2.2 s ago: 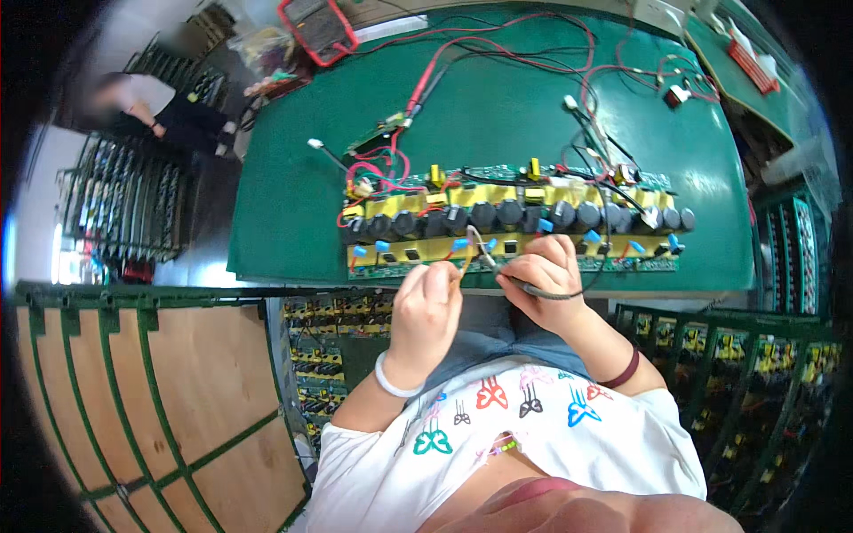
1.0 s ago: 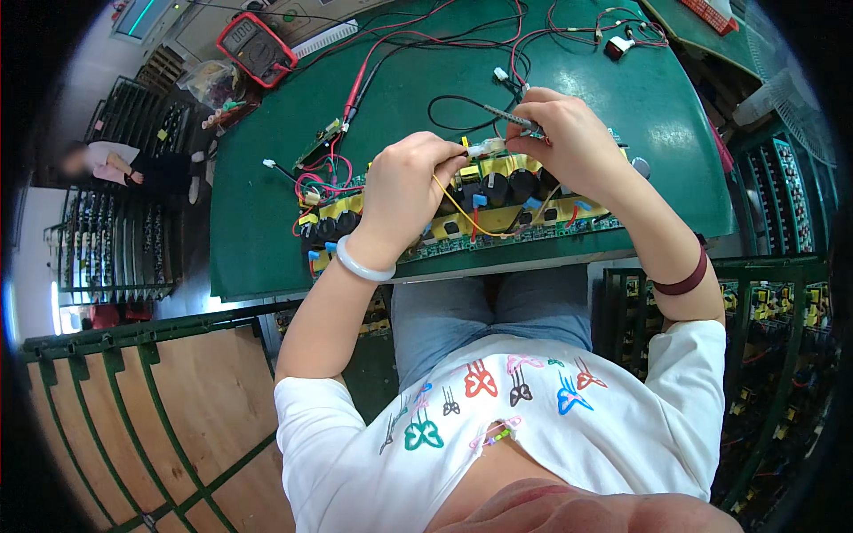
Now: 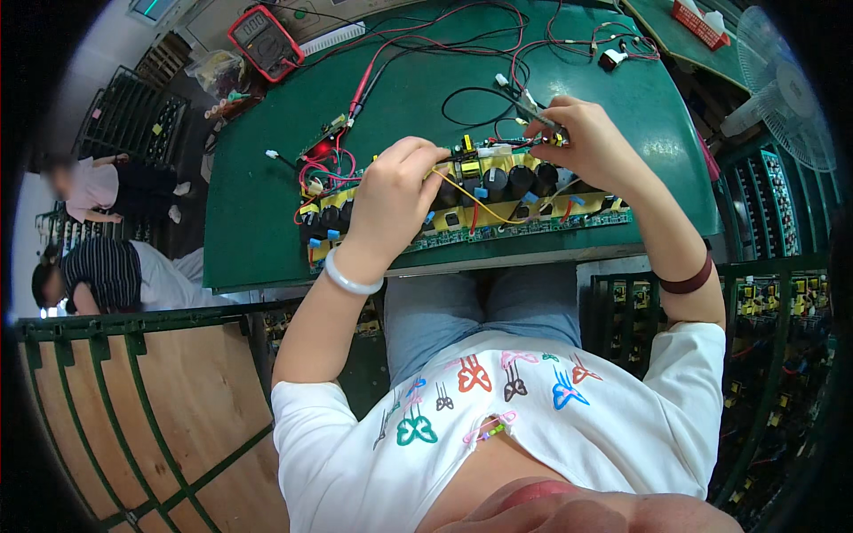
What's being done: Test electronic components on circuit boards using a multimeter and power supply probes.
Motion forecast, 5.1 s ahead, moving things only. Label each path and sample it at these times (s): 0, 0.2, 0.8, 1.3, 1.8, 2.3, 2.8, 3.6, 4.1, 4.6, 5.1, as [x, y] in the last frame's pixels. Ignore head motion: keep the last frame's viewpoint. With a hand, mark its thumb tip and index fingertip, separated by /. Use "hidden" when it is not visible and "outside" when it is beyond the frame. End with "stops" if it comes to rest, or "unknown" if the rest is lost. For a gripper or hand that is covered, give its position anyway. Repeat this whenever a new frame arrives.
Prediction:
gray test probe with black cable: [544, 121] [541, 121] [613, 43] [606, 72] [603, 83] stops
yellow and white clip lead: [509, 223] [505, 222] [572, 56] [566, 46] [558, 60] stops
white connector on black wire: [485, 152] [485, 152] [485, 152] [485, 152] [485, 152] [467, 127] [462, 127] [459, 123] [452, 123] [454, 131] [452, 133]
translucent connector on red and black wires: [501, 151] [501, 151] [501, 151] [501, 151] [501, 151] [485, 123] [479, 124] [476, 119] [473, 115] [473, 123] [468, 127]
left hand: [443, 171]/[443, 157] [447, 169]/[446, 153] [538, 60]/[550, 75] [520, 37]/[527, 49] [449, 134]/[445, 129] [456, 142]/[452, 129] [453, 142]/[450, 129] [452, 134]/[447, 124] [445, 136]/[438, 128] [446, 145]/[439, 136] [447, 147]/[440, 141]
right hand: [538, 154]/[534, 137] [536, 151]/[531, 131] [598, 34]/[597, 29] [601, 62]/[594, 47] [528, 148]/[533, 134] [503, 128]/[503, 119] [496, 124]/[496, 116] [490, 123]/[487, 109] [486, 118]/[483, 107] [483, 118]/[476, 108] [480, 125]/[476, 115]

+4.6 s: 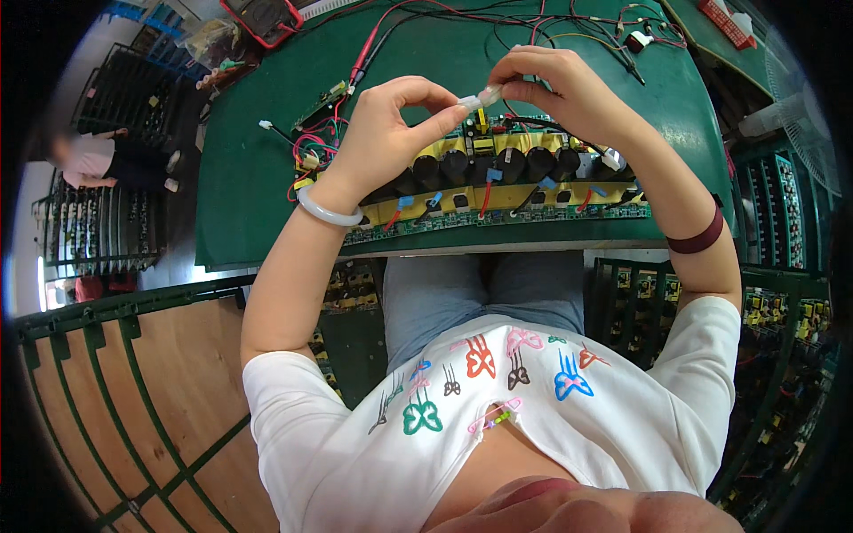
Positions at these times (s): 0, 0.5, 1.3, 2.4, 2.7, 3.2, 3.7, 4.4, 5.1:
gray test probe with black cable: [630, 67] [630, 67] [630, 67] [625, 41] outside [704, 23] [534, 227] [488, 242] [485, 241]
yellow and white clip lead: [585, 36] [585, 36] hidden [611, 79] outside [627, 96] [468, 319] [456, 313] [458, 305]
white connector on black wire: [469, 103] [467, 105] [421, 40] [479, 86] stops
translucent connector on red and black wires: [490, 95] [484, 99] [438, 35] [495, 83] stops
left hand: [458, 118]/[451, 107] [460, 120]/[452, 113] [418, 53]/[406, 45] [376, 232]/[376, 204] [490, 207]/[445, 92] [529, 280]/[533, 275] [415, 258]/[413, 242] [416, 254]/[411, 243] [414, 246]/[413, 236]
right hand: [501, 91]/[493, 78] [498, 98]/[494, 86] [523, 27]/[520, 11] [607, 49]/[622, 46] outside outside [507, 253]/[524, 222] [470, 259]/[475, 236] [467, 255]/[472, 236]

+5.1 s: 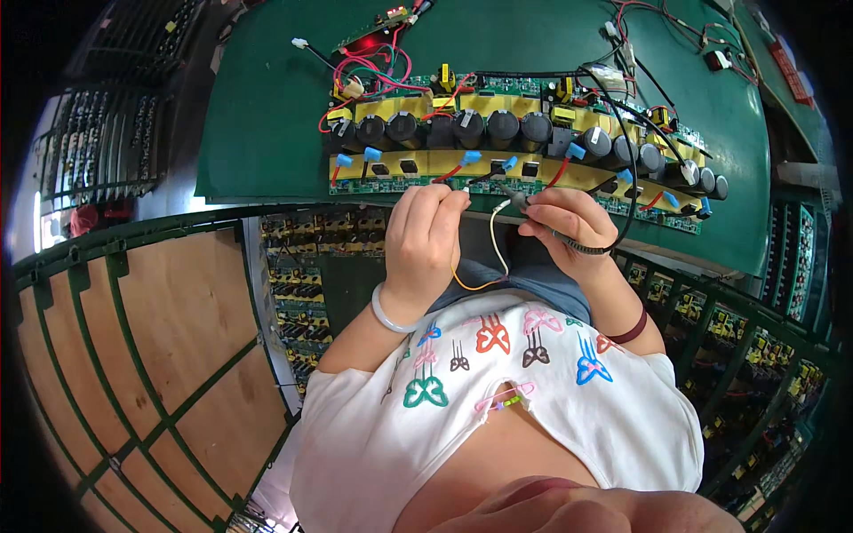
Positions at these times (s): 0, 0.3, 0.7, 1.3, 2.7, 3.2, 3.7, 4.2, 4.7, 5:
gray test probe with black cable: [536, 215] [539, 216] [537, 221] [561, 212] [619, 13] [588, 16] outside outside [544, 21] [541, 21]
yellow and white clip lead: [498, 280] [496, 274] [493, 277] [504, 273] [537, 143] [513, 128] [511, 123] [506, 109] [495, 125] [492, 121]
right hand: [516, 227]/[531, 209] [516, 220]/[528, 203] [516, 222]/[529, 207] [545, 214]/[556, 208] [595, 60]/[597, 58] [556, 55]/[572, 60] [555, 55]/[570, 59] [539, 43]/[553, 46] [518, 49]/[532, 55] [512, 52]/[529, 56]

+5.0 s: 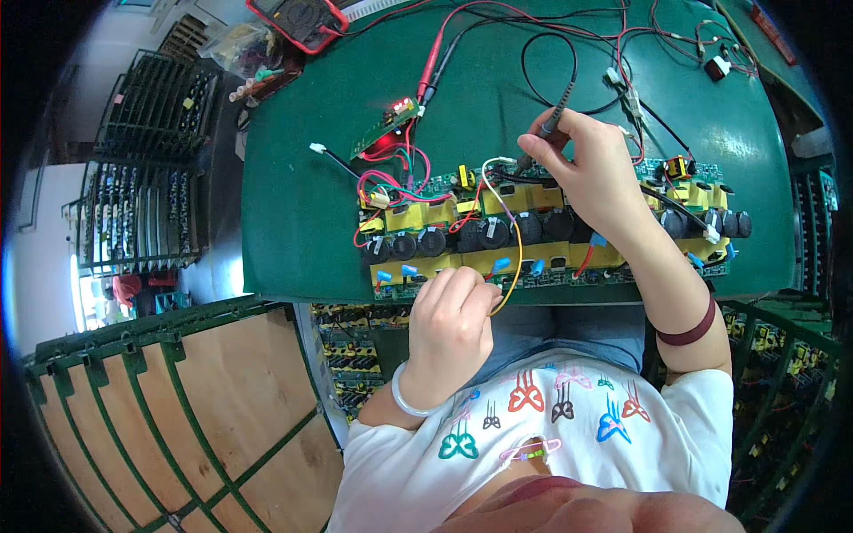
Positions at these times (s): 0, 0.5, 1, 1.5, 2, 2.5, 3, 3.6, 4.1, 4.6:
gray test probe with black cable: [546, 129] [548, 153] [779, 115] [728, 73] [744, 96] stops
yellow and white clip lead: [516, 229] [516, 231] [676, 260] [761, 210] [753, 226] [753, 226] hidden hidden hidden hidden
white connector on black wire: [615, 173] [615, 173] [615, 173] [615, 173] [615, 173] [602, 159] [595, 249] stops
translucent connector on red and black wires: [629, 169] [629, 169] [629, 169] [629, 169] [629, 169] [618, 152] [614, 10] [522, 85] [493, 111] [491, 140]
small green circuit board with pink wires: [385, 128] [385, 128] [385, 128] [385, 128] [385, 128] [385, 128] [385, 128] [385, 128] [395, 120] [323, 139]
left hand: [490, 300]/[488, 298] [496, 305]/[491, 301] [577, 300]/[581, 292] [754, 295]/[758, 243] [719, 378]/[741, 347] [598, 167]/[592, 135] [509, 100]/[492, 72] [446, 189]/[461, 170] [422, 181]/[435, 157] [330, 209]/[328, 205]
right hand: [524, 142]/[541, 140] [527, 150]/[542, 145] [683, 75]/[678, 68] [698, 66]/[698, 49] [721, 87]/[713, 45] [618, 150]/[608, 132] [625, 12]/outside [542, 83]/[523, 61] [514, 107]/[498, 86] [525, 128]/[504, 109]

